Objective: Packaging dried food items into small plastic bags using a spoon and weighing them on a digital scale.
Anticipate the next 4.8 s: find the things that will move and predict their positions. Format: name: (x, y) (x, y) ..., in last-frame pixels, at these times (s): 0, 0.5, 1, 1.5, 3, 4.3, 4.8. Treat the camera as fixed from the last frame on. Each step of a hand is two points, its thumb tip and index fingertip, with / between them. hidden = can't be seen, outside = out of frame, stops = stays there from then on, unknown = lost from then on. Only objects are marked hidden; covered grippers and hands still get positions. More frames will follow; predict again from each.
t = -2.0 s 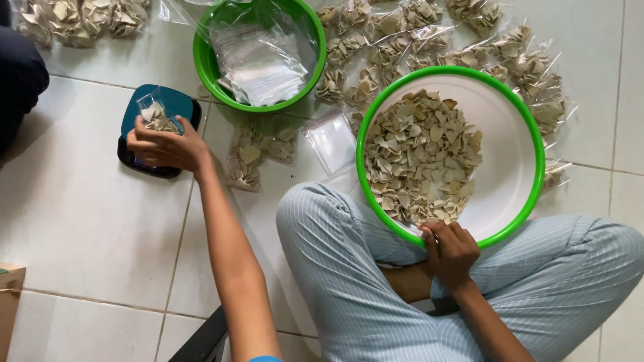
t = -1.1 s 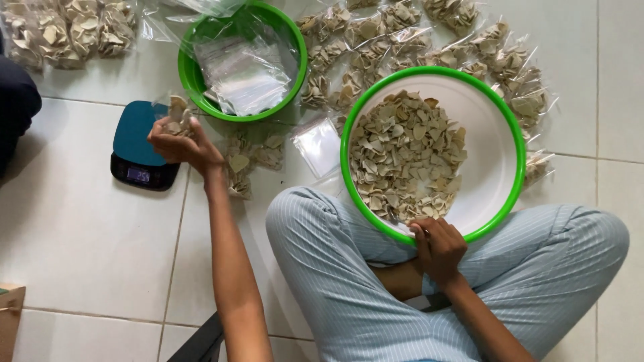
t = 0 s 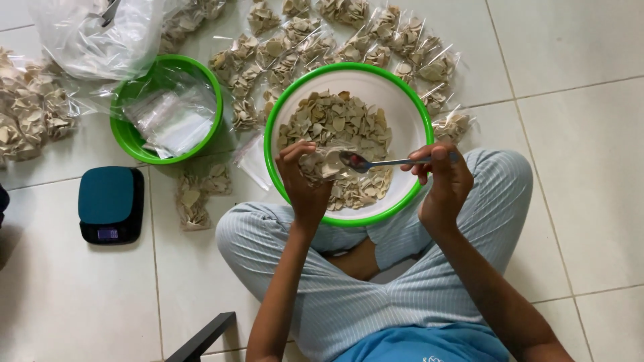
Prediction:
small plastic bag of dried chips: (324, 164) (327, 167) (336, 168) (345, 172) (337, 169) (356, 184) (350, 185)
metal spoon: (380, 163) (382, 163) (373, 163) (369, 173) (382, 172) (393, 167) (377, 169)
left hand: (341, 159)/(314, 151) (342, 163)/(319, 154) (344, 170)/(326, 155) (358, 171)/(341, 155) (347, 171)/(328, 157) (370, 182)/(342, 168) (365, 183)/(340, 168)
right hand: (446, 149)/(416, 160) (446, 143)/(419, 158) (428, 145)/(405, 158) (412, 160)/(393, 171) (411, 185)/(400, 182) (439, 147)/(412, 172) (424, 134)/(393, 165)

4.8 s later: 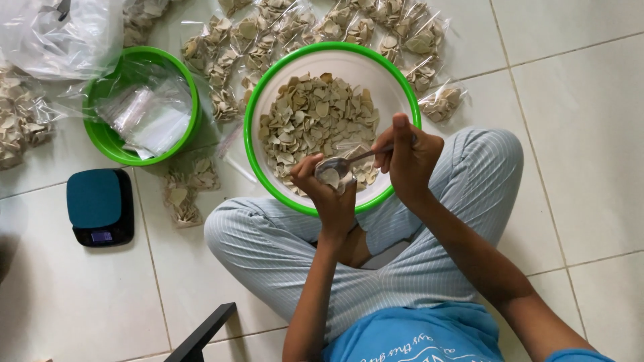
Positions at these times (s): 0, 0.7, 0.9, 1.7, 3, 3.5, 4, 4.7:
small plastic bag of dried chips: (333, 174) (296, 170) (291, 167) (233, 158) (102, 189) (78, 195) (81, 194) (89, 187)
metal spoon: (357, 158) (374, 144) (368, 152) (357, 168) (366, 159) stops
left hand: (350, 170)/(321, 157) (296, 179)/(288, 163) (290, 174)/(284, 167) (231, 163)/(211, 151) (94, 197)/(83, 197) (101, 202)/(109, 188) (113, 194)/(127, 182) (97, 187)/(89, 189)
right hand: (404, 117)/(375, 151) (428, 121)/(394, 141) (403, 137)/(383, 153) (377, 141)/(368, 163) (387, 135)/(380, 154) stops

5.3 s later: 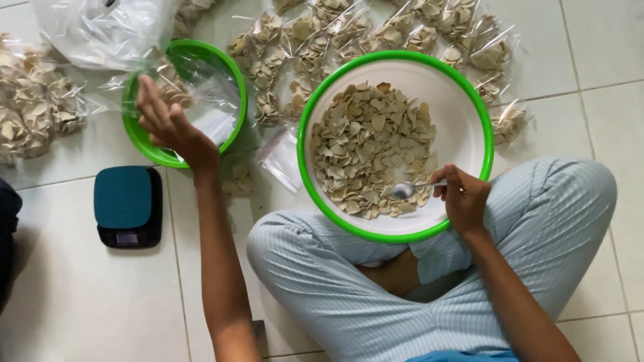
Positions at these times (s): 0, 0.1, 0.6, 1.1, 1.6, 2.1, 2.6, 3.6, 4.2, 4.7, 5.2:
small plastic bag of dried chips: (168, 82) (210, 59) outside outside (254, 9) stops
metal spoon: (419, 186) (417, 187) (417, 194) (418, 189) (418, 194) (427, 198) (441, 186) hidden hidden (455, 286) (454, 284)
small clear plastic bag: (280, 158) (280, 158) hidden hidden hidden (277, 148) (267, 157) (419, 179) (427, 201) (412, 233) (414, 221)
left hand: (173, 107)/(145, 78) (205, 83)/(187, 51) (254, 1)/outside outside (286, 127)/(282, 130) (282, 156)/(282, 156) (254, 154)/(242, 162) (385, 190)/(417, 185) (410, 211)/(389, 194) (401, 233)/(382, 225) (391, 223)/(385, 222)
right hand: (452, 163)/(432, 184) (450, 170)/(430, 184) (449, 177)/(430, 202) (450, 175)/(432, 202) (454, 176)/(436, 201) (450, 175)/(451, 208) (482, 165)/(454, 201) (440, 189)/(436, 178) (471, 188)/(453, 181) (439, 234)/(420, 225) (439, 222)/(412, 217)

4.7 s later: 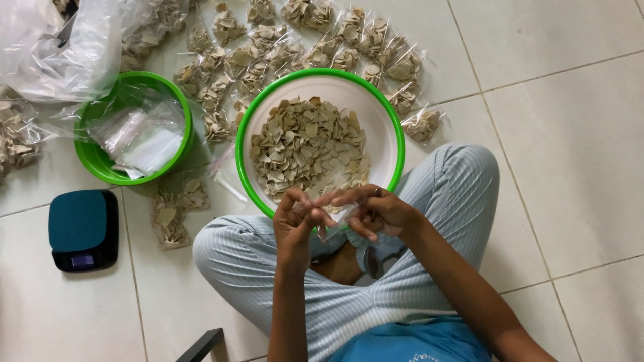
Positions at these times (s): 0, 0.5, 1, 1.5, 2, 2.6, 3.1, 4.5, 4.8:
metal spoon: (371, 251) (375, 253) hidden hidden hidden hidden (343, 197) (347, 171) (346, 180)
small clear plastic bag: (330, 209) (336, 202) (328, 204) (328, 204) (316, 212) (298, 218) (252, 220) (270, 224) (282, 220)
left hand: (319, 208)/(306, 206) (317, 205)/(315, 207) (310, 201)/(321, 203) (260, 204)/(288, 175) (263, 223)/(288, 201) (263, 190)/(277, 210) (232, 212)/(239, 227) (252, 216)/(257, 236) (266, 212)/(269, 228)
right hand: (357, 210)/(336, 201) (359, 200)/(335, 198) (350, 230)/(356, 214) (342, 229)/(318, 202) (314, 236)/(291, 212) (301, 232)/(277, 219) (356, 145)/(345, 181) (353, 169)/(353, 164) (360, 170)/(359, 168)

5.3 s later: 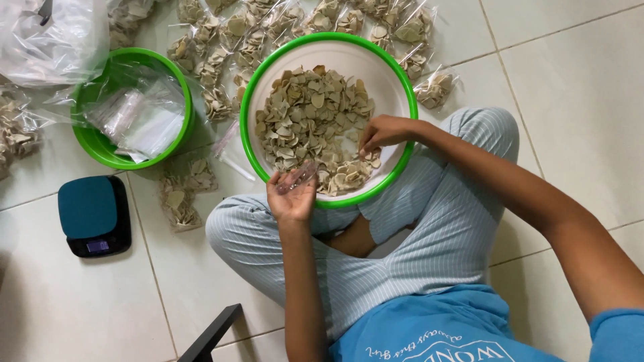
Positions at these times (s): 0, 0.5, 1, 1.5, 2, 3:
metal spoon: (354, 161) (333, 130) (345, 104) (354, 164) (347, 140) (356, 151)
small clear plastic bag: (296, 178) (302, 162) (297, 160) (293, 164) (302, 160) (300, 160)
left hand: (277, 172)/(281, 187) (291, 155)/(292, 160) (286, 151)/(291, 162) (280, 154)/(287, 164) (287, 152)/(293, 161) (285, 153)/(290, 159)
right hand: (360, 153)/(360, 156) (353, 114)/(356, 122) (367, 97)/(365, 98) (366, 158)/(361, 162) (366, 126)/(360, 133) (372, 150)/(364, 148)

